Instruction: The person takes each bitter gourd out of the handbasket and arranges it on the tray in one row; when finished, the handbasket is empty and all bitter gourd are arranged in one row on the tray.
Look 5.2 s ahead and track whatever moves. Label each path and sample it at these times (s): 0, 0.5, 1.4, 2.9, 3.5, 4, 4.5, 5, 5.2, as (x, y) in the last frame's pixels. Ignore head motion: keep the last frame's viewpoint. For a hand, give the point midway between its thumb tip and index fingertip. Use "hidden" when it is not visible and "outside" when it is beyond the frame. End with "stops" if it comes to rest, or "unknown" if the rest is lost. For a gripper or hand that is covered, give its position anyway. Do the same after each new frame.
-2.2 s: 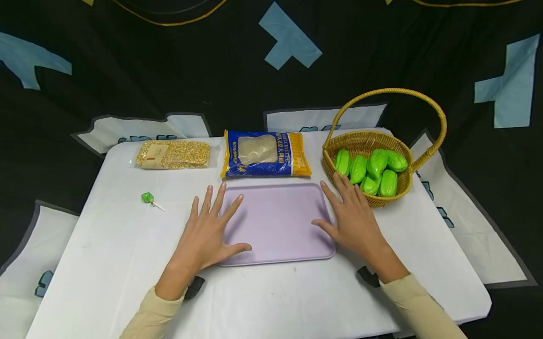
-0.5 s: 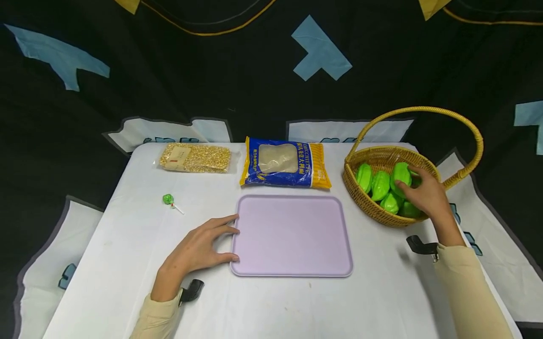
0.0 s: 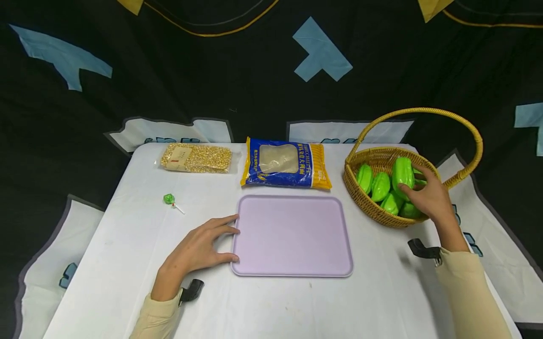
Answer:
green bitter gourd: (403, 176) (398, 175) (337, 189) (260, 211) (251, 210) (256, 210) stops
right hand: (399, 172) (394, 174) (332, 192) (254, 211) (245, 212) (252, 210) (272, 203) (326, 181) (343, 175)

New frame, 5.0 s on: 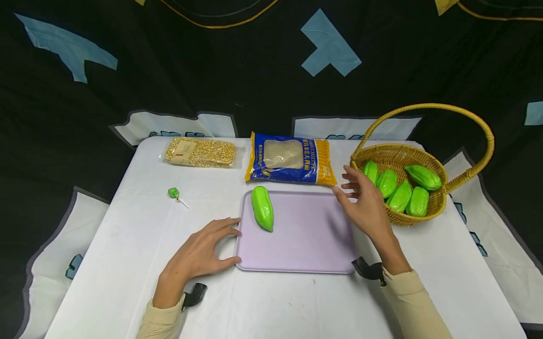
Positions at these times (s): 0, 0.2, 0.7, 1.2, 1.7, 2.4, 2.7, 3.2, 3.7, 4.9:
green bitter gourd: (423, 177) (423, 177) (421, 175) (419, 173) (417, 173) (415, 169) (414, 164) (398, 166) (354, 180) (283, 207)
right hand: (331, 177) (349, 172) (388, 162) (409, 163) (408, 169) (411, 170) (410, 165) (390, 167) (348, 180) (278, 203)

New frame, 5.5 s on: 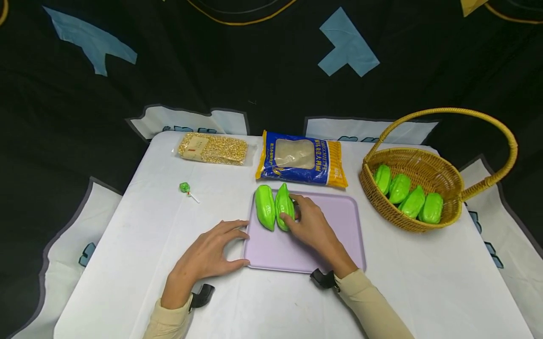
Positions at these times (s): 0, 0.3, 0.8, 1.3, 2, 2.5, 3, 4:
green bitter gourd: (400, 188) (400, 188) (400, 188) (400, 188) (393, 182) (390, 178) (387, 175) (387, 173)
right hand: (279, 204) (279, 205) (291, 203) (321, 191) (372, 175) (374, 171) (372, 171) (375, 167)

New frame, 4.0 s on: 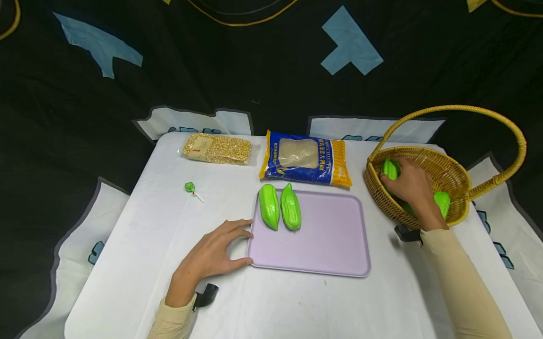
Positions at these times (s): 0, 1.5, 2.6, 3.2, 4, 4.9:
green bitter gourd: (391, 171) (389, 178) (333, 202) (315, 206) (305, 210) (303, 212)
right hand: (379, 166) (380, 170) (324, 195) (305, 198) (295, 202) (305, 197)

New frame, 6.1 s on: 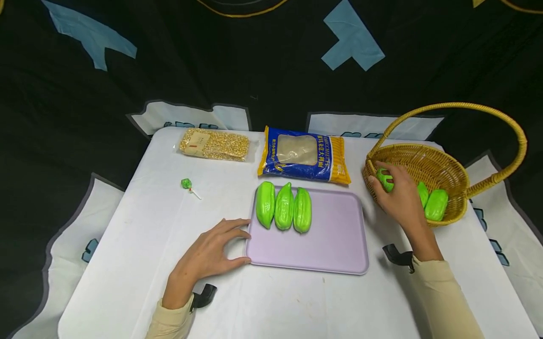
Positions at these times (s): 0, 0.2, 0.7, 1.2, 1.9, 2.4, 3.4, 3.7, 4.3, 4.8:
green bitter gourd: (385, 178) (385, 178) (389, 175) (388, 174) (393, 173) (397, 174) (352, 203) (337, 210) (323, 217) (320, 218)
right hand: (366, 171) (376, 168) (380, 168) (381, 168) (388, 163) (391, 162) (347, 191) (330, 199) (316, 206) (315, 206)

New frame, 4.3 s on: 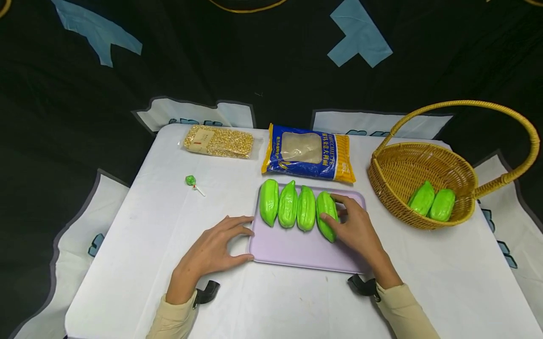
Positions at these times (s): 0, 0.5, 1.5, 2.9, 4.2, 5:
green bitter gourd: (422, 199) (422, 199) (422, 199) (418, 194) (422, 181) (389, 189)
right hand: (320, 205) (319, 204) (384, 194) (409, 185) (414, 174) (380, 188)

